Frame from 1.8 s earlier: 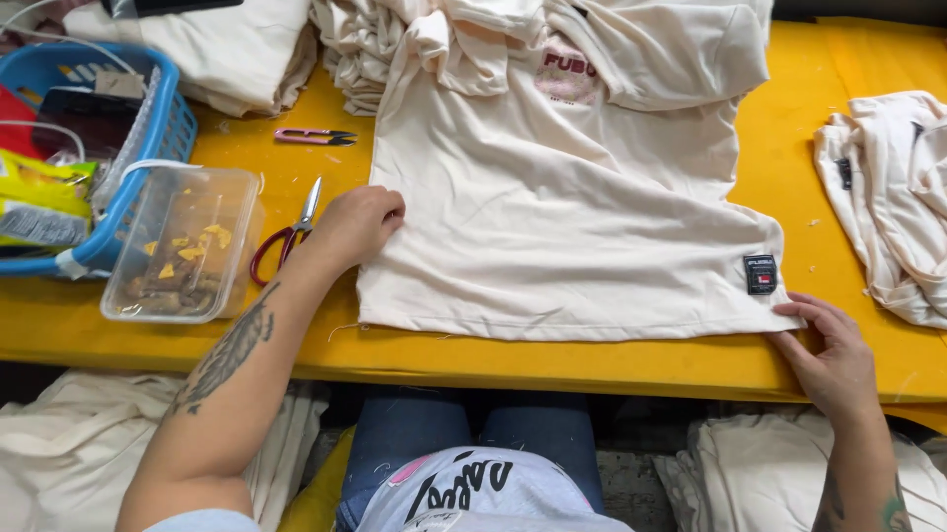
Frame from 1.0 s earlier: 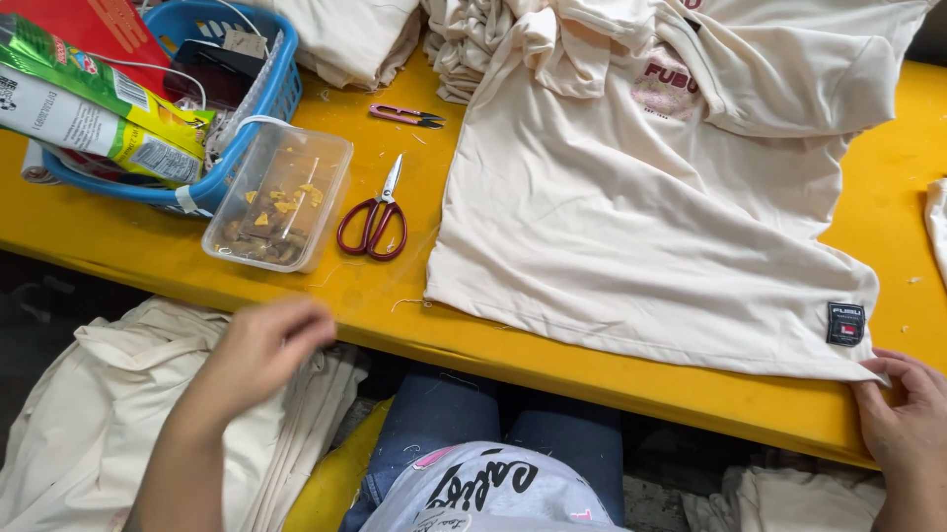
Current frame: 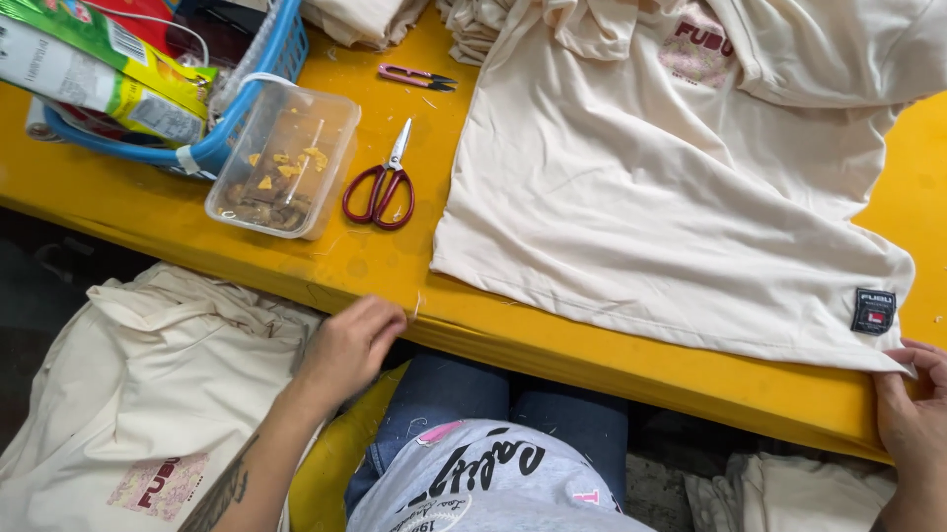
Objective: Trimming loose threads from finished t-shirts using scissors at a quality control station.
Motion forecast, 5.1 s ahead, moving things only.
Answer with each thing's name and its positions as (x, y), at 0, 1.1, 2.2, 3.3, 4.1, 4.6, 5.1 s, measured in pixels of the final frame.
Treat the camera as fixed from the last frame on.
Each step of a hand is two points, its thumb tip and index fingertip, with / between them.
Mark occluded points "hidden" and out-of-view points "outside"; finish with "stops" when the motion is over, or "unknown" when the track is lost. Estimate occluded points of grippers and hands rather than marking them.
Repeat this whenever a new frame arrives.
cream FUBU t-shirt: (678, 170) (667, 160) (677, 116) (682, 107) (683, 105) (668, 122) (661, 119)
left hand: (399, 330)/(403, 324) (424, 237)/(438, 213) (408, 168)/(407, 146) (376, 178)/(426, 164) (489, 198)/(496, 224) (399, 211)/(410, 196) (291, 173)/(303, 146)
right hand: (880, 356)/(895, 354) outside/(933, 360) outside/(943, 272) outside (598, 234)/(589, 217) (580, 226)/(582, 213) (568, 232)/(566, 210)

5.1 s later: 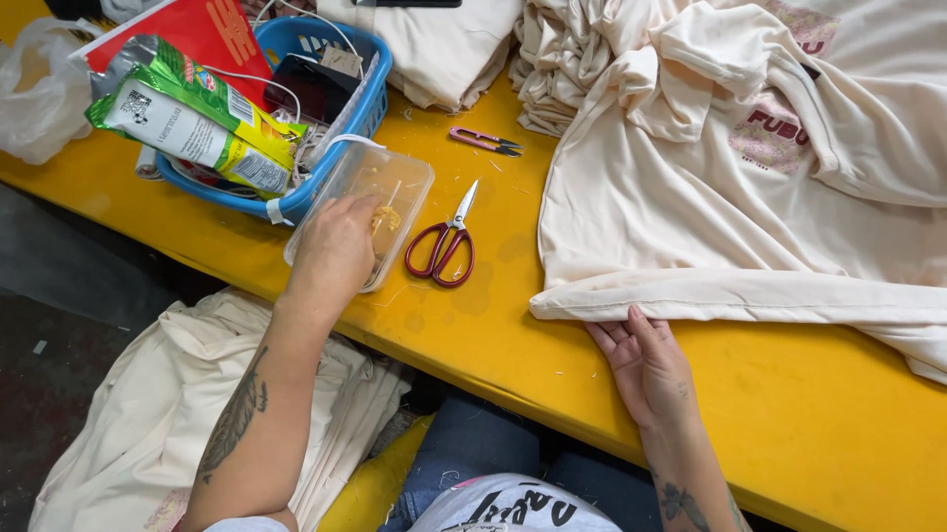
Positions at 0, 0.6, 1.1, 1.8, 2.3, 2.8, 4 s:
cream FUBU t-shirt: (740, 207) (737, 203) (672, 204) (684, 199) (736, 203) (742, 201) (754, 197)
left hand: (365, 225)/(380, 201) (341, 240)/(359, 213) (400, 248)/(407, 209) (381, 230)/(399, 225) (384, 228)/(400, 225) (384, 219)/(391, 220) (390, 222)/(401, 216)
right hand: (633, 308)/(631, 284) (633, 307)/(625, 287) (640, 314)/(624, 296) (632, 307)/(613, 290) (629, 315)/(617, 298) stops

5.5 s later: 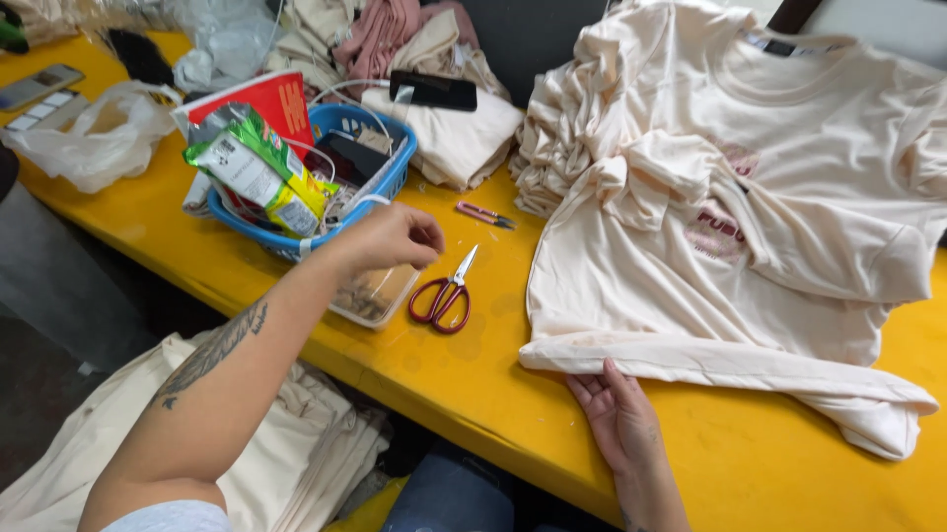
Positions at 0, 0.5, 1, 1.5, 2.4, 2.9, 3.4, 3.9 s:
cream FUBU t-shirt: (710, 273) (730, 284) (722, 282) (702, 274) (704, 276) (709, 277) stops
red-handled scissors: (453, 284) (453, 284) (453, 284) (453, 284) (500, 320) (524, 334) (536, 347) (542, 347)
right hand: (608, 363)/(598, 348) (617, 348)/(603, 327) (613, 348)/(599, 323) (604, 359)/(587, 346) (563, 357)/(570, 341) (595, 358)/(606, 342) (578, 361)/(591, 350) (577, 361)/(586, 349)

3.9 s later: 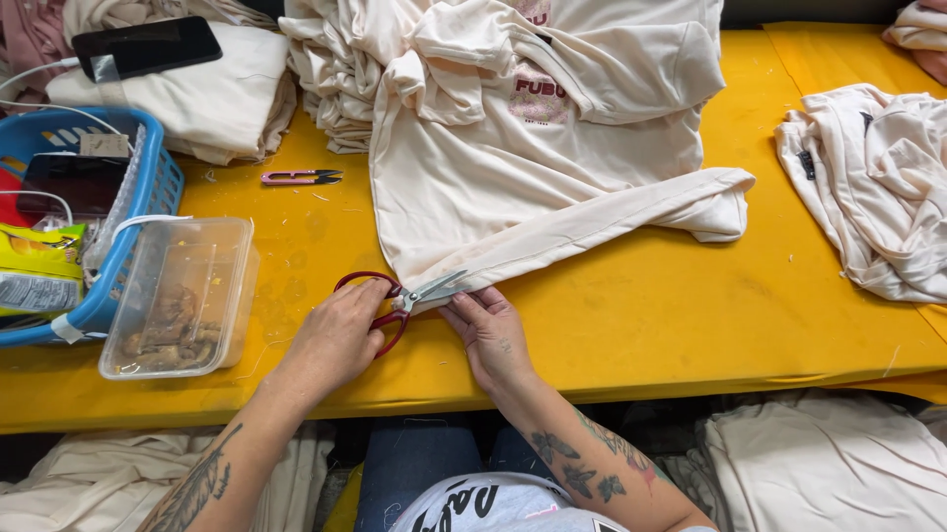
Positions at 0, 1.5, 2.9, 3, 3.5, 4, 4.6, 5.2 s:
red-handled scissors: (404, 300) (416, 294) (442, 283) (444, 282) (466, 270) (469, 272) (495, 262) (503, 261)
left hand: (369, 327)/(389, 282) (374, 324)/(390, 284) (389, 315)/(406, 278) (390, 314)/(407, 276) (408, 306)/(427, 265) (406, 306)/(423, 272) (426, 297)/(446, 255) (425, 294)/(445, 263)
right hand: (451, 292)/(456, 275) (479, 271)/(480, 259) (503, 261)/(506, 247) (505, 260)/(511, 245) (497, 268)/(508, 252) (512, 259)/(517, 244) (519, 260)/(527, 247) (541, 247)/(541, 240)

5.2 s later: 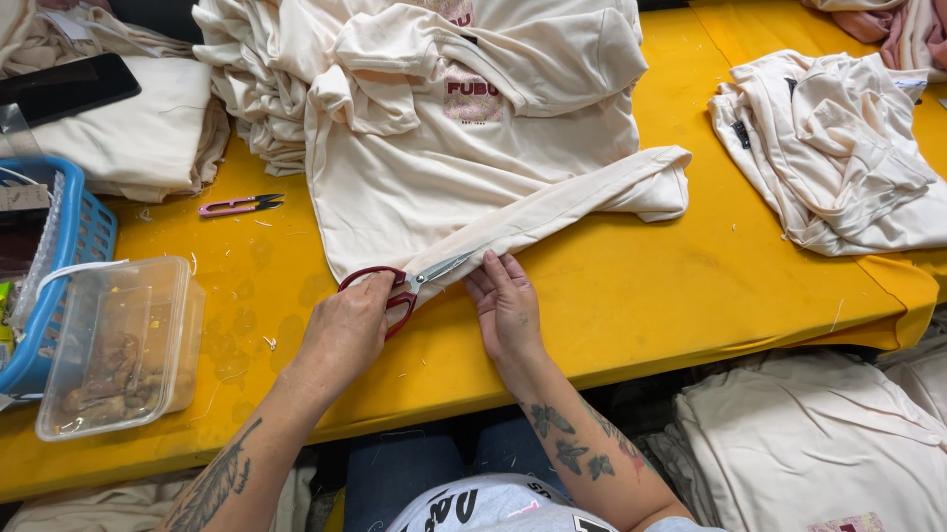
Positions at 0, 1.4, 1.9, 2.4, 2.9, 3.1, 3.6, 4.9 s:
cream FUBU t-shirt: (476, 145) (478, 144) (473, 154) (468, 159) (465, 173) (461, 175) (461, 183) (460, 187)
red-handled scissors: (410, 282) (414, 258) (451, 299) (291, 279) (272, 272) (346, 287) (454, 327) (463, 339)
left hand: (375, 315)/(391, 281) (392, 302)/(396, 255) (425, 324)/(438, 285) (290, 312)/(280, 274) (273, 305)/(253, 267) (341, 324)/(327, 277) (425, 361)/(436, 310) (434, 366)/(444, 322)
right hand: (484, 253)/(484, 247) (483, 259)/(492, 243) (511, 250)/(507, 240) (649, 204)/(628, 188) (603, 246)/(612, 216) (557, 272)/(566, 236) (578, 321)/(568, 313) (544, 335)/(531, 325)

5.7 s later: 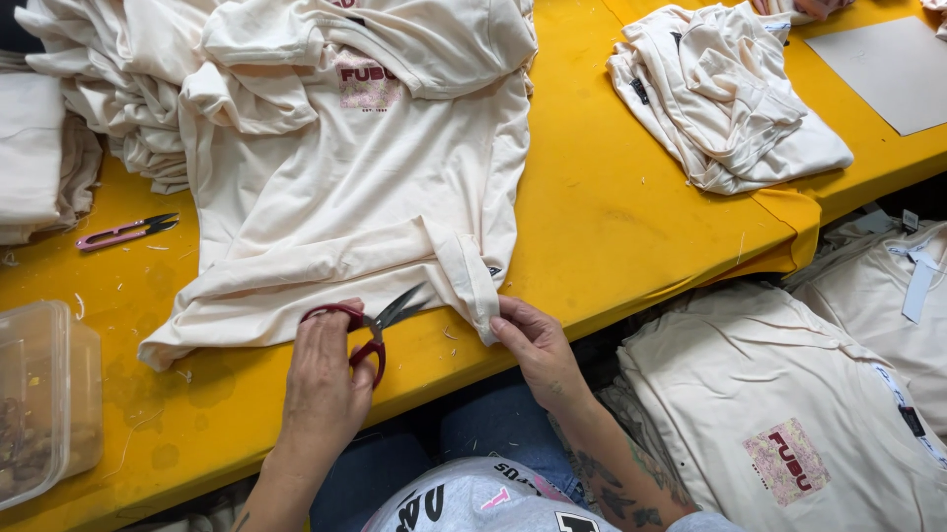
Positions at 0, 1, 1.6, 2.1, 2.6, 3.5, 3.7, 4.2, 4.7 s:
cream FUBU t-shirt: (363, 174) (362, 176) (346, 176) (405, 141) (446, 182) (356, 179) (362, 181) (373, 177) (377, 171)
red-handled scissors: (373, 325) (384, 357) (467, 418) (445, 316) (382, 335) (259, 292) (286, 291) (278, 315) (329, 300)
left hand: (358, 360)/(358, 313) (378, 397)/(382, 353) (450, 450)/(465, 408) (459, 341)/(440, 304) (397, 366)/(402, 330) (268, 326)/(254, 293) (285, 325)/(273, 299) (285, 348)/(278, 323) (293, 341)/(306, 298)
right hand: (492, 319)/(479, 301) (524, 302)/(513, 284) (358, 239)/(366, 231) (557, 135)/(537, 146) (669, 178)/(642, 167) (413, 292)/(400, 270) (394, 296)/(379, 281) (392, 272)/(394, 261) (390, 283)/(402, 261)

